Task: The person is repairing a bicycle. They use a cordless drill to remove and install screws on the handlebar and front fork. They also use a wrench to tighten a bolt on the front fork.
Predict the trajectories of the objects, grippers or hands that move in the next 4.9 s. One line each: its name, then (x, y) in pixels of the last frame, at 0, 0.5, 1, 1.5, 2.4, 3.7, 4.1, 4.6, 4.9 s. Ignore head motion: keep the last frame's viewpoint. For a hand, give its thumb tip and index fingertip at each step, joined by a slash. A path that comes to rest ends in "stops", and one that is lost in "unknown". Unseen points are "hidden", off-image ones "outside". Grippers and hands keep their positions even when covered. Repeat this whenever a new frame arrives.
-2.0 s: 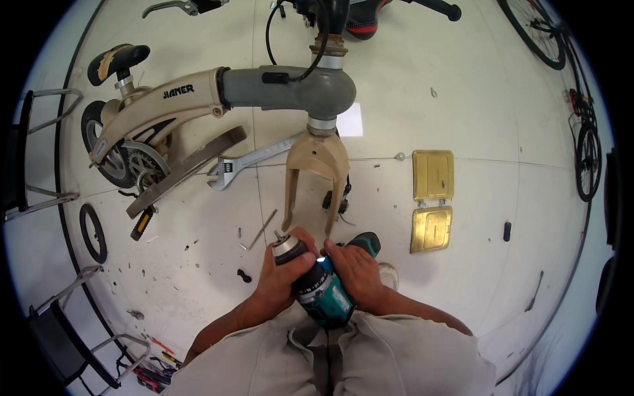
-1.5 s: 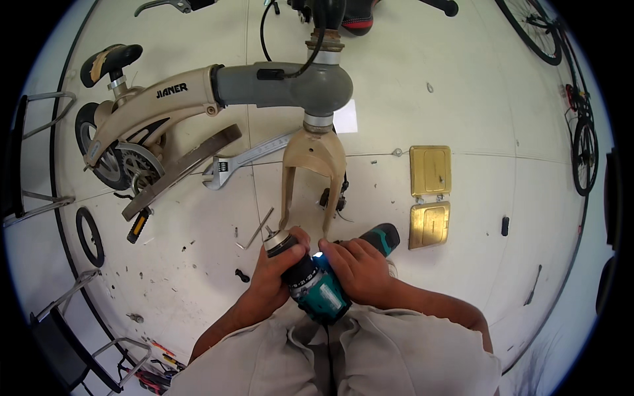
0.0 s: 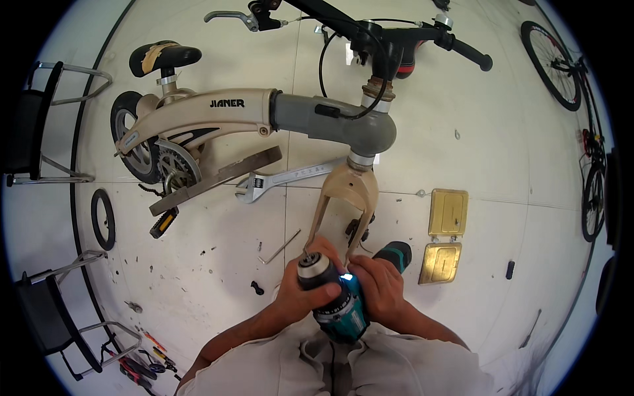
teal and black cordless drill: (343, 299) (346, 305) (347, 309) (398, 275) (371, 299) (351, 319) (351, 323) (355, 323) (357, 324)
short metal driver bit: hidden hidden hidden hidden (319, 245) (309, 281) (310, 293) (310, 295) (323, 297)
left hand: (339, 290)/(338, 269) (327, 291)/(339, 272) (301, 274)/(309, 277) (361, 281)/(367, 282) (305, 245)/(312, 239) (294, 279)/(305, 269) (298, 294)/(308, 282) (298, 294)/(307, 286) (311, 294)/(318, 286)
right hand: (358, 284)/(355, 264) (359, 289)/(357, 275) (358, 292)/(355, 279) (412, 265)/(420, 248) (366, 290)/(364, 268) (358, 302)/(358, 286) (356, 306)/(356, 292) (359, 303)/(361, 286) (359, 303)/(363, 286)

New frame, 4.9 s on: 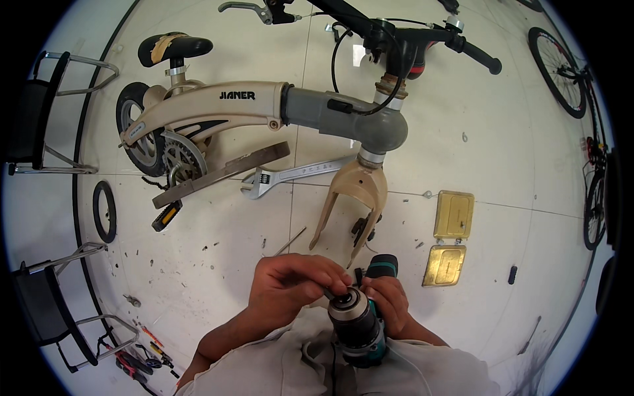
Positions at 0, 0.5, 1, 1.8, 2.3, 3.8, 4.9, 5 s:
teal and black cordless drill: (361, 325) (356, 323) (353, 322) (351, 320) (351, 319) (345, 321) (431, 272) (419, 272)
short metal driver bit: (330, 295) (336, 300) (331, 295) (330, 290) (330, 286) (302, 260) (400, 223) (382, 233)
left hand: (318, 292)/(325, 284) (327, 301)/(338, 292) (328, 299)/(332, 287) (323, 285)/(331, 279) (320, 284)/(335, 268) (329, 319)/(331, 288) (359, 255)/(352, 223) (358, 252)/(349, 221)
right hand: (363, 303)/(368, 286) (361, 303)/(365, 287) (359, 302)/(364, 289) (362, 299)/(364, 287) (361, 300)/(363, 286) (337, 301)/(339, 272) (410, 286)/(410, 264) (402, 287)/(399, 267)

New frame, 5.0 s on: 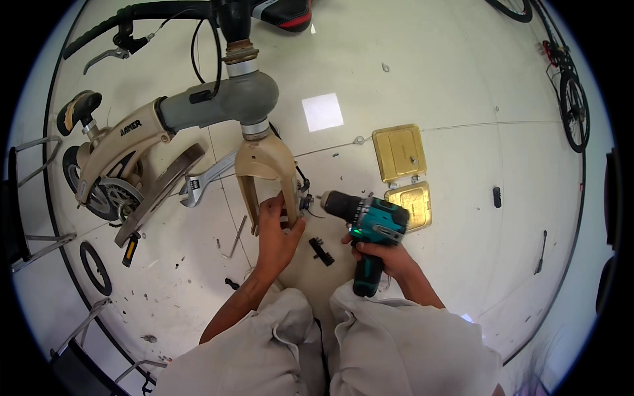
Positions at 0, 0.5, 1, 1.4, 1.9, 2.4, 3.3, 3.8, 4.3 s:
teal and black cordless drill: (374, 226) (354, 241) (355, 236) (355, 242) (356, 241) (358, 235) stops
short metal driver bit: (318, 197) (305, 218) (305, 213) (305, 218) stops
left hand: (303, 224)/(283, 196) (298, 231)/(292, 225) (299, 236)/(294, 232) (299, 234)/(293, 234) (300, 235)/(295, 231) (299, 240)/(293, 234) stops
right hand: (359, 247)/(350, 227) (345, 262)/(332, 249) (342, 259)/(331, 244) (343, 265)/(333, 250) (342, 265)/(332, 251) (348, 256)/(332, 247) (347, 250)/(332, 242) (344, 253)/(333, 238) (345, 255)/(336, 243)

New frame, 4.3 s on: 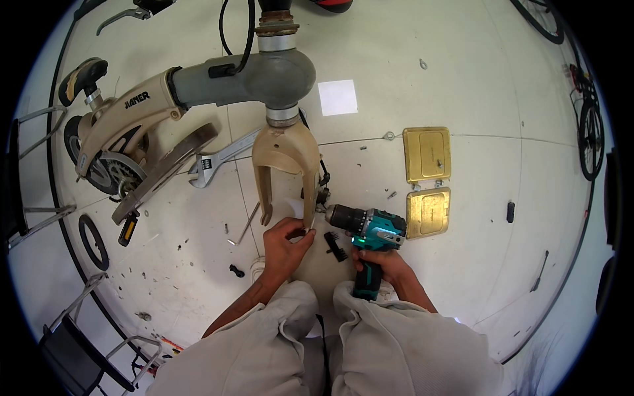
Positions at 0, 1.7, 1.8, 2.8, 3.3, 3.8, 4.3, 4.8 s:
teal and black cordless drill: (376, 233) (409, 258) (409, 258) (413, 255) (406, 253) (407, 252) (414, 249) (422, 248)
short metal driver bit: (323, 211) (354, 254) (354, 255) (362, 260) (351, 258) (353, 260) (351, 253) (359, 236)
left hand: (313, 233)/(307, 227) (347, 259)/(350, 256) (348, 259)/(349, 257) (350, 268)/(345, 270) (345, 270)/(340, 263) (342, 269)/(339, 267) (336, 264)/(337, 257) (304, 250)/(307, 242)
right hand: (360, 254)/(352, 239) (404, 286)/(394, 266) (404, 286)/(395, 267) (412, 282)/(398, 265) (405, 280)/(391, 264) (405, 277)/(391, 262) (405, 272)/(391, 258) (408, 279)/(394, 257)

